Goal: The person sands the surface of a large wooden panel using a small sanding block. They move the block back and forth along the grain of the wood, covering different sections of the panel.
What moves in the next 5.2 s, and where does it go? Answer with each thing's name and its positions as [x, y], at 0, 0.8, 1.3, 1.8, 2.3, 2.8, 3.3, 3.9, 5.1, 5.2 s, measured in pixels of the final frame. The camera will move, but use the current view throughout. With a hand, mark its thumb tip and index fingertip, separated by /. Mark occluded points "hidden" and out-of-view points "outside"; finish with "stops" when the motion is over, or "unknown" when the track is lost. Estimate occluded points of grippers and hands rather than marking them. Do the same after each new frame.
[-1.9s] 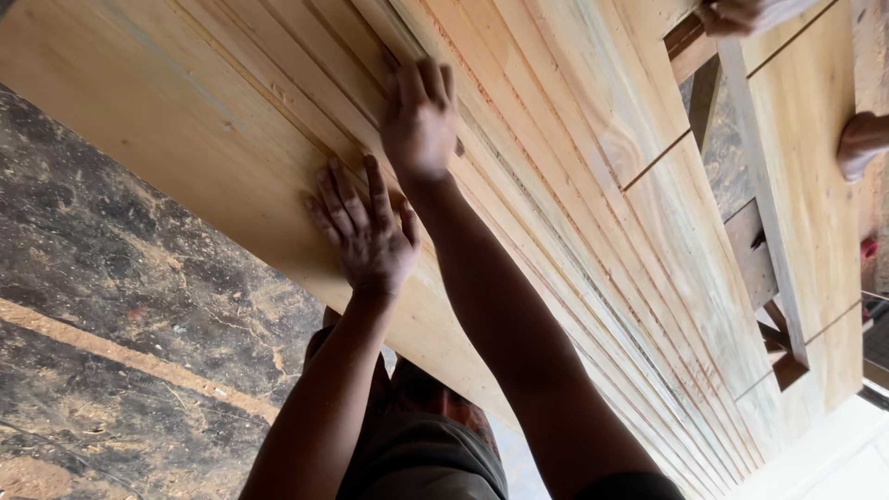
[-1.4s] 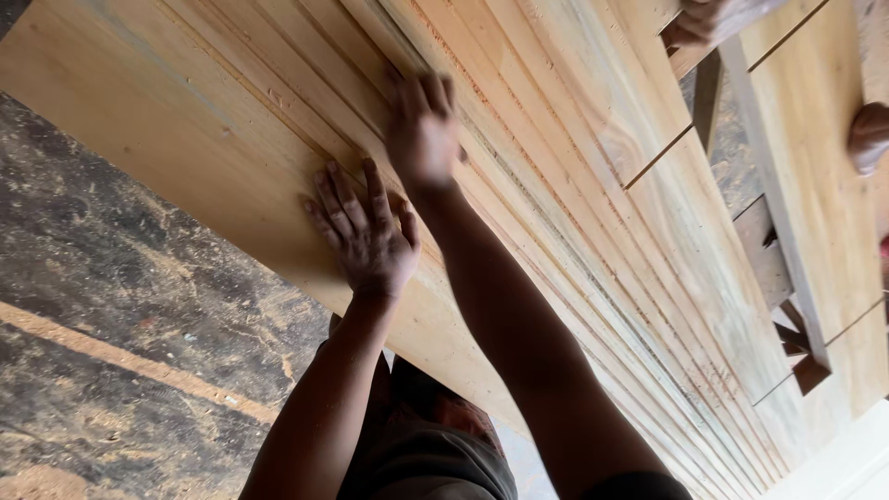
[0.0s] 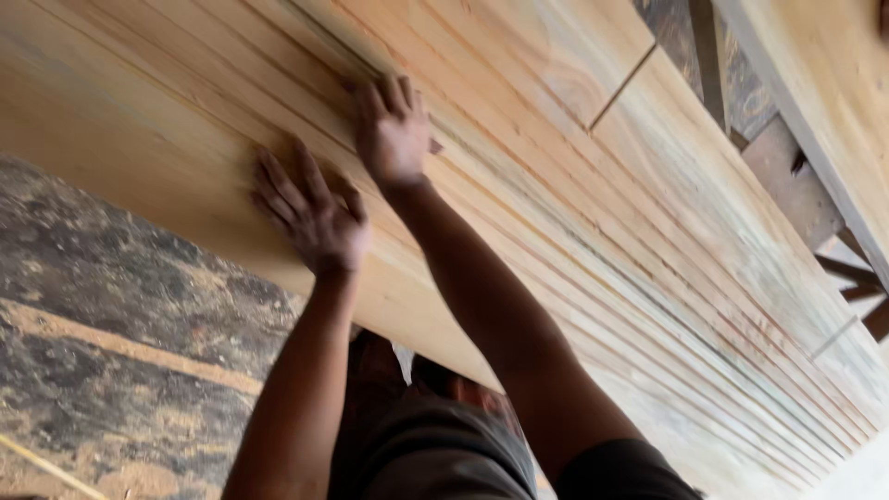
small dark brown sanding block: [393, 115] outside [238, 39] [266, 63] [189, 3] outside outside outside [442, 171] [429, 165]
left hand: [341, 175]/[294, 139] [191, 136]/[92, 87] [22, 6]/outside [18, 5]/outside outside outside outside outside unknown
right hand: [365, 111]/[366, 98] outside [219, 28]/[206, 8] [246, 45]/[242, 44] outside outside outside outside [427, 171]/[429, 162] [414, 166]/[417, 154]

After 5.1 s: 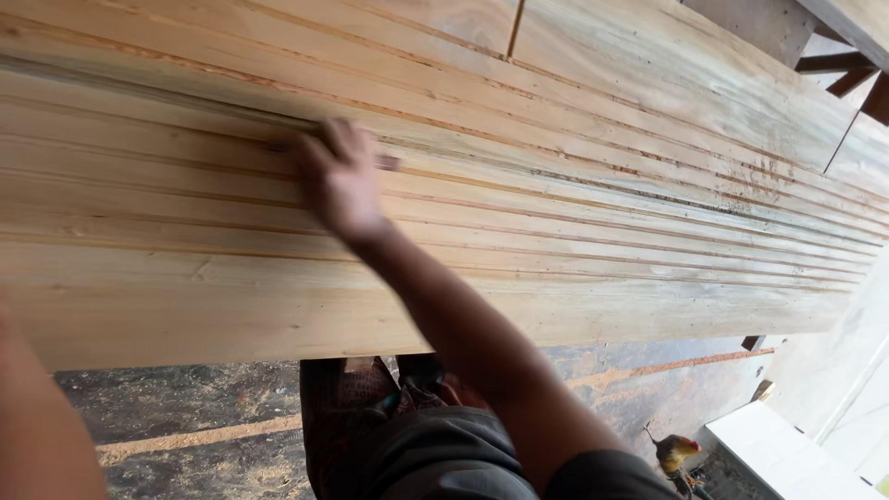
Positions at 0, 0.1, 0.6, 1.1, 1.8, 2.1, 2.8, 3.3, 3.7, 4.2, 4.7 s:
small dark brown sanding block: [338, 154] [320, 153] [587, 193] [471, 162] [414, 178] [40, 80] outside outside outside outside outside
right hand: [322, 162]/[318, 152] [306, 162]/[301, 148] [569, 188]/[571, 187] [443, 158]/[439, 149] [381, 166]/[379, 169] outside outside outside outside outside outside

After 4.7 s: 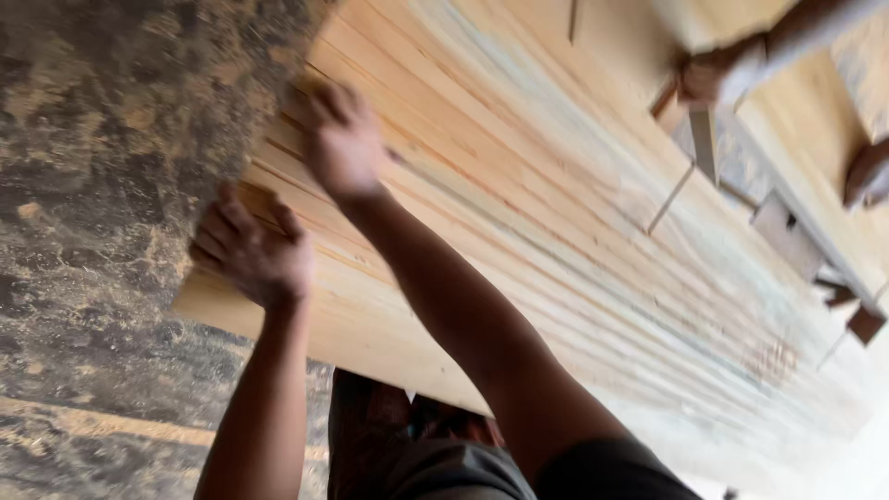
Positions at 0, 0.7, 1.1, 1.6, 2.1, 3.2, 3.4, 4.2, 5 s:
small dark brown sanding block: [342, 122] [339, 124] [431, 183] [534, 254] [623, 308] [650, 356] [646, 349] [659, 351] [663, 361]
left hand: [272, 192]/[223, 180] [252, 186]/[199, 177] [253, 193]/[198, 181] [269, 205]/[211, 196] [336, 277]/[277, 257] [672, 376]/[674, 370] [666, 366]/[667, 361] [674, 366]/[675, 366] [685, 375]/[683, 378]
right hand: [321, 128]/[311, 113] [315, 116]/[299, 95] [403, 156]/[396, 149] [518, 248]/[523, 239] [633, 352]/[666, 344] [651, 424]/[661, 424] stops

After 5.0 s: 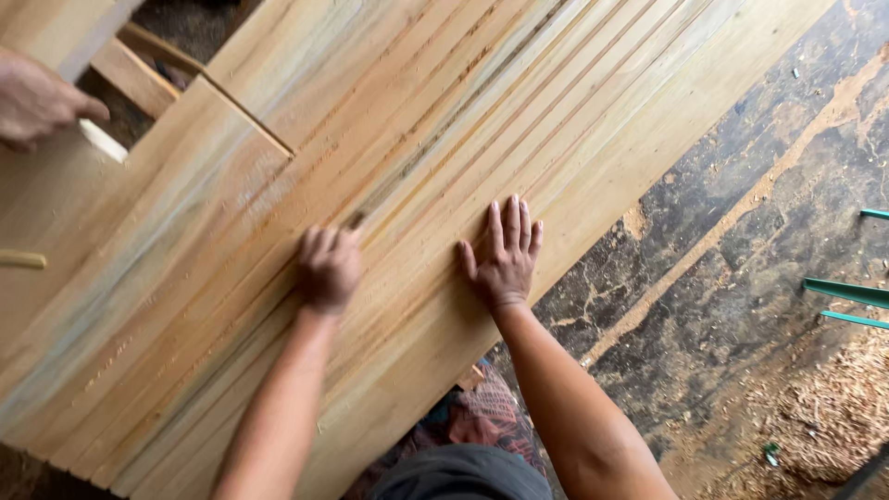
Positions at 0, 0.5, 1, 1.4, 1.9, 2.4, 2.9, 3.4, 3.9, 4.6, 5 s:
small dark brown sanding block: [335, 244] [295, 287] [336, 234] [439, 122] [332, 245] [262, 319] [438, 177] [416, 212] [362, 273] [304, 339] [135, 449]
left hand: [350, 225]/[352, 233] [310, 271]/[304, 284] [355, 215]/[354, 220] [458, 109]/[455, 112] [347, 230]/[349, 229] [284, 299]/[276, 313] [459, 168]/[452, 167] [437, 214]/[436, 215] [389, 262]/[382, 259] [310, 334]/[316, 326] [152, 432]/[143, 436]
right hand: [461, 236]/[496, 199] [461, 237]/[493, 201] [470, 232]/[506, 195] [470, 233]/[506, 197] [471, 233]/[507, 197] [472, 233]/[506, 195] [480, 228]/[516, 194] [479, 227]/[514, 190] [481, 223]/[515, 186] [487, 210]/[523, 172] [469, 218]/[510, 183]

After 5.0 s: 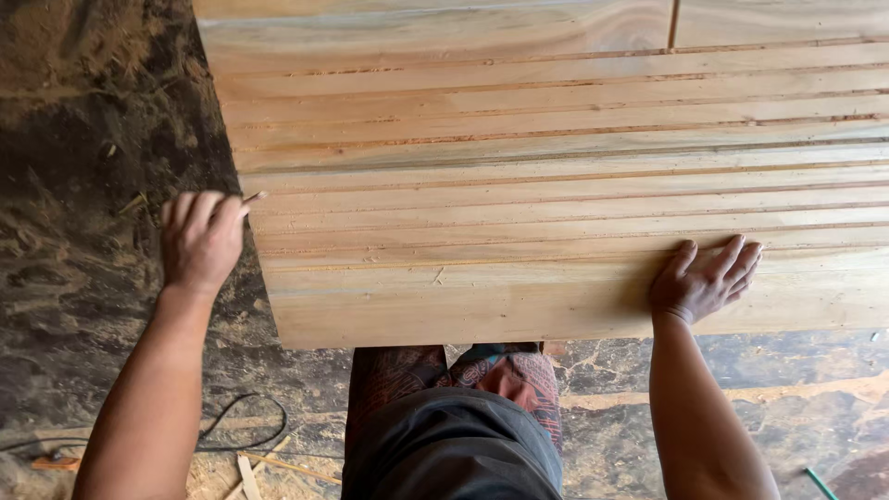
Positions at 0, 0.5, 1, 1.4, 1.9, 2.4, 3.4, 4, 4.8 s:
small dark brown sanding block: [215, 210] [361, 174] [704, 155] [556, 160] [600, 165] [740, 143] [668, 158] [647, 154] [807, 132]
left hand: [246, 206]/[235, 204] [389, 174]/[379, 179] [721, 156]/[717, 156] [576, 151]/[569, 155] [620, 162]/[616, 167] [749, 143]/[766, 139] [684, 149]/[683, 153] [662, 143]/[657, 155] [826, 147]/[830, 135]
right hand: [694, 236]/[744, 233] [659, 231]/[708, 220] [627, 259]/[681, 250] [729, 234]/[786, 228] [749, 216]/[803, 219] [743, 224]/[800, 225] [739, 226]/[795, 225] [734, 222]/[788, 223] [726, 231]/[781, 227]

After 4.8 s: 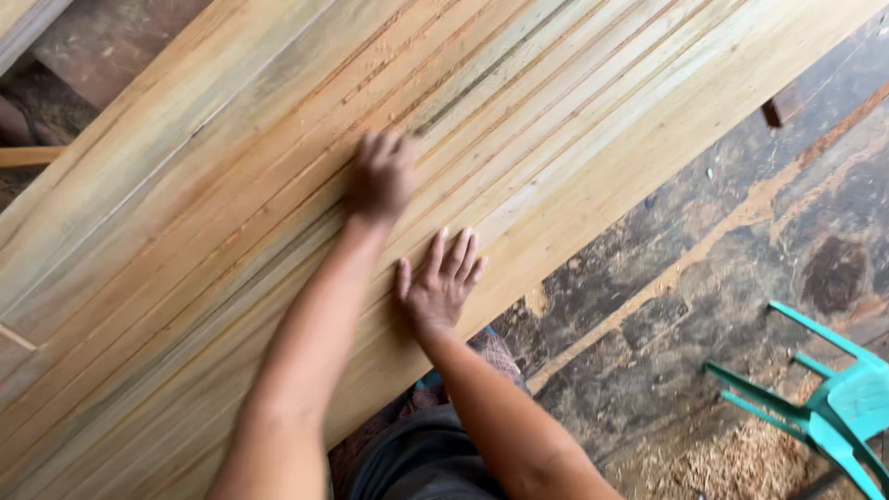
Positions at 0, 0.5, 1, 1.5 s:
small dark brown sanding block: [389, 158] [339, 234] [393, 169] [296, 227]
left hand: [414, 159]/[410, 148] [354, 219]/[354, 221] [405, 163]/[416, 147] [331, 219]/[332, 213]
right hand: [404, 263]/[446, 233] [499, 216]/[532, 181] [492, 197]/[529, 161] [515, 187]/[553, 153]

